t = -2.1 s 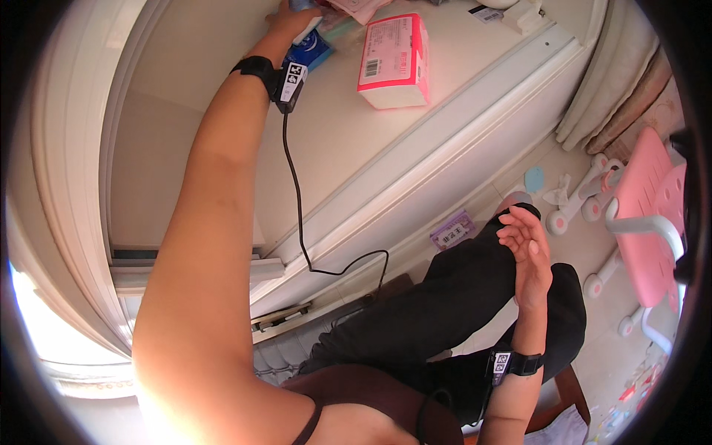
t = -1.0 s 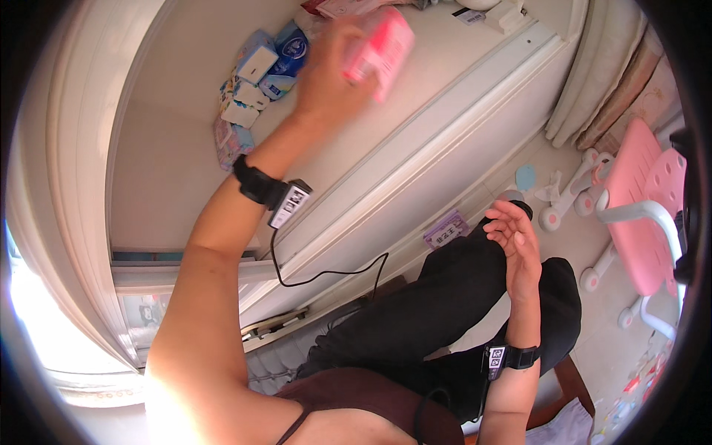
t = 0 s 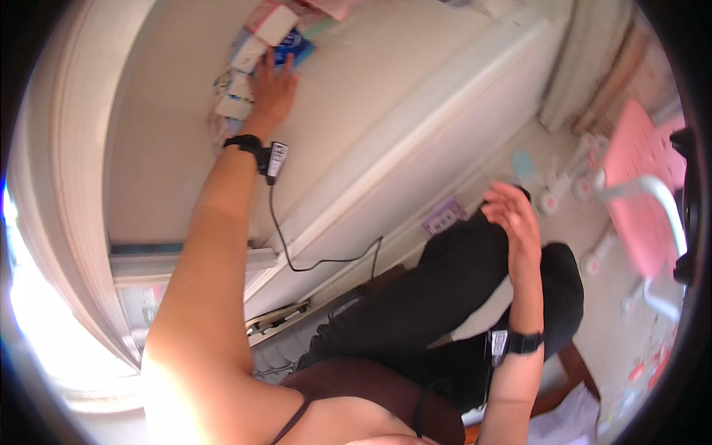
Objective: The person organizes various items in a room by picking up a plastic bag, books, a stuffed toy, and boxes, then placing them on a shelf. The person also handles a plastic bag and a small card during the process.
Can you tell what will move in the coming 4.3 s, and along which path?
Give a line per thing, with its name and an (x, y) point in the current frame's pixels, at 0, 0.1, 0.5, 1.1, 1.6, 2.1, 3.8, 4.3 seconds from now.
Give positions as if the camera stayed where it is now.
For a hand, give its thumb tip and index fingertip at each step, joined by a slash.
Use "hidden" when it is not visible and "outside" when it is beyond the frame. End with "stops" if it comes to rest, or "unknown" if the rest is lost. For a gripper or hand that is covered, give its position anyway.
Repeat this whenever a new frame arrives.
yellow tissue pack: hidden hidden (509, 435) (509, 435) (543, 362) (543, 382) (441, 278) (439, 268)
pink and white soft tissue pack: hidden hidden outside outside outside outside outside (448, 327)
left hand: (289, 78)/(285, 56) (280, 70)/(268, 57) (430, 39)/(435, 7) (436, 151)/(444, 145) (393, 134)/(392, 127) (536, 345)/(570, 300) (424, 267)/(457, 256) (432, 272)/(470, 255)
right hand: (509, 212)/(491, 183) (514, 222)/(503, 189) (510, 401)/(522, 384) (442, 353)/(440, 357) (474, 340)/(465, 340) (518, 395)/(530, 361) outside (438, 367)/(494, 339)

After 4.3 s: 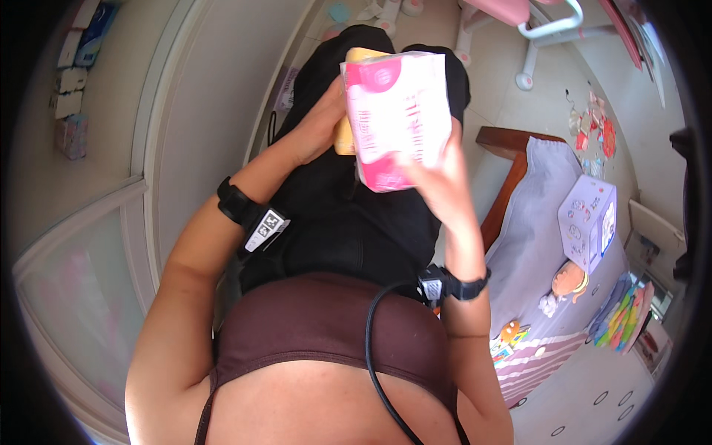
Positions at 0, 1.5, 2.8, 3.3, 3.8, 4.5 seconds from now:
yellow tissue pack: (349, 102) (57, 173) hidden hidden hidden hidden
pink and white soft tissue pack: (397, 120) (47, 150) hidden hidden hidden hidden
colorful children's books: hidden hidden hidden (514, 359) (498, 351) (501, 349)
left hand: (348, 86)/(369, 73) (35, 148)/(37, 154) outside (401, 139)/(407, 127) (388, 98)/(391, 87) (373, 92)/(389, 67)
right hand: (420, 160)/(443, 114) (320, 31)/(312, 27) (384, 84)/(386, 60) (504, 332)/(510, 333) (480, 369)/(474, 359) (491, 358)/(486, 352)

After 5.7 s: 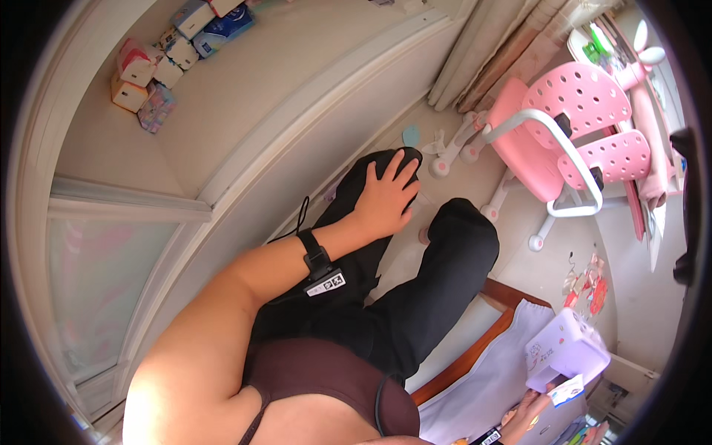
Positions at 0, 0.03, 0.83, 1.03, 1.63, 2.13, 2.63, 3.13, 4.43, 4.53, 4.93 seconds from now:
purple cartoon storage box: (565, 350) (569, 342) (349, 22) (332, 18) (325, 4) (329, 3) (330, 10) (343, 14) stops
white and blue plastic packet: (566, 390) (572, 384) (420, 146) (420, 146) (420, 146) (420, 146) (420, 146) (420, 146) (398, 143) (403, 153) (439, 186)
left hand: (407, 209)/(415, 185) (408, 210)/(416, 185) (388, 234)/(399, 196) (386, 229)/(397, 192) (331, 37)/(274, 15) (327, 22)/(283, 1) (314, 30)/(282, 17) (357, 54)/(342, 22) (404, 141)/(400, 138) (406, 157)/(405, 155) (375, 189)/(375, 181)
right hand: (545, 382)/(542, 376) (550, 376)/(548, 369) (383, 12)/(383, 29) outside/(353, 15) (440, 133)/(432, 125) (430, 155)/(421, 149) (427, 156)/(418, 150) (422, 163)/(416, 157) (447, 198)/(451, 181) (446, 191)/(462, 170) (450, 178)/(454, 176)

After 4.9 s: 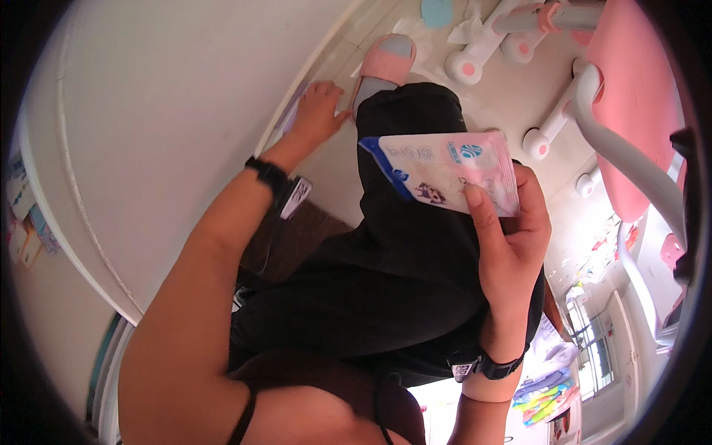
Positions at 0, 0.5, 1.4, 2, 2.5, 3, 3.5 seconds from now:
white and blue plastic packet: (443, 172) (457, 156) (547, 73) (538, 74) (539, 83) (486, 98) hidden
purple name card: (291, 117) (327, 128) hidden hidden hidden hidden hidden
left hand: (345, 110)/(344, 94) (324, 119)/(318, 112) unknown
right hand: (465, 192)/(477, 179) (484, 179)/(494, 152) (605, 142)/(590, 85) (626, 158)/(597, 78) (627, 162)/(595, 79) (602, 151)/(553, 54) (617, 206)/(531, 75)

